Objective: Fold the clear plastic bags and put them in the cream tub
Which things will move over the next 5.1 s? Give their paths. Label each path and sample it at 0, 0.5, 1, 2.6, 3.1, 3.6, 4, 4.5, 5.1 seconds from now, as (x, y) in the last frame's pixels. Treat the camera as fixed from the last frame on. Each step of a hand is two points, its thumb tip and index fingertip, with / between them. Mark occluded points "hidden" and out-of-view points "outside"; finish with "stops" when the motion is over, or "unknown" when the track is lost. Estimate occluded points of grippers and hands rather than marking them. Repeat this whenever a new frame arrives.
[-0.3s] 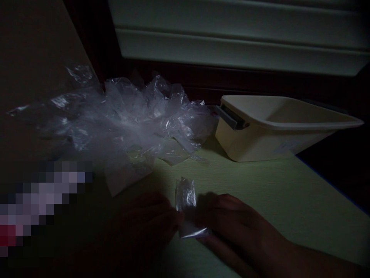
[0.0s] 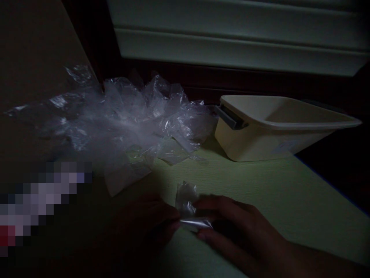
small folded clear plastic bag: (189, 210) (189, 215) (188, 220) (184, 221) (185, 218) (187, 218) (190, 224) (187, 226) (189, 235)
left hand: (174, 216)/(177, 225) (169, 219)/(170, 228) (173, 217)/(173, 227) unknown
right hand: (198, 233)/(188, 217) (201, 225)/(189, 219) (197, 230)/(189, 224) (198, 221)/(190, 222) (200, 245)/(185, 231) (205, 221)/(195, 223) (202, 214)/(192, 215) (199, 219)/(193, 226) (193, 234)/(187, 227)

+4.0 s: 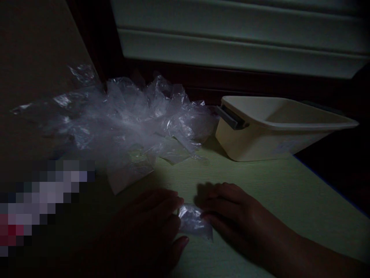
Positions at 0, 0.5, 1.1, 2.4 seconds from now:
small folded clear plastic bag: (193, 221) (190, 224) (193, 233) hidden
left hand: (188, 231)/(184, 228) (180, 212)/(180, 213) (176, 217)/(179, 224) (188, 184)/(198, 192)
right hand: (204, 212)/(194, 213) (202, 217)/(196, 223) (196, 230)/(190, 224) (260, 162)/(251, 170)

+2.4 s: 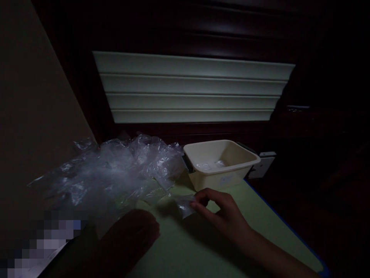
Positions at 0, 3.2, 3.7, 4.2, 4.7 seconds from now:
small folded clear plastic bag: (185, 206) (194, 164) (197, 156) hidden hidden
left hand: (153, 225)/(162, 229) (203, 169)/(207, 176) (196, 167)/(201, 166) (173, 165)/(177, 169) (139, 197)/(137, 199)
right hand: (193, 203)/(192, 208) (197, 171)/(192, 172) (198, 154)/(193, 156) (190, 146)/(186, 150) (158, 198)/(153, 187)

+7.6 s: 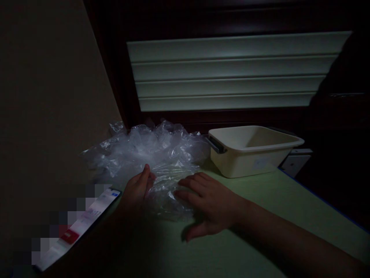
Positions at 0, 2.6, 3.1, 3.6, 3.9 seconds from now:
large clear plastic bag: (169, 189) (190, 212) (203, 215) (196, 219) (198, 219)
right hand: (184, 234)/(174, 194) (192, 169)/(197, 181) (198, 159)/(202, 170) (189, 172)/(204, 176) (195, 162)/(207, 173)

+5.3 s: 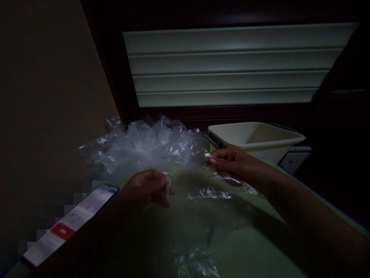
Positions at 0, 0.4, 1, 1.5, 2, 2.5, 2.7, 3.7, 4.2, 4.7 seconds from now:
large clear plastic bag: (202, 212) (209, 216) (217, 221) (206, 226) (200, 224) (205, 218) (203, 214) (200, 196) (200, 199) (202, 199)

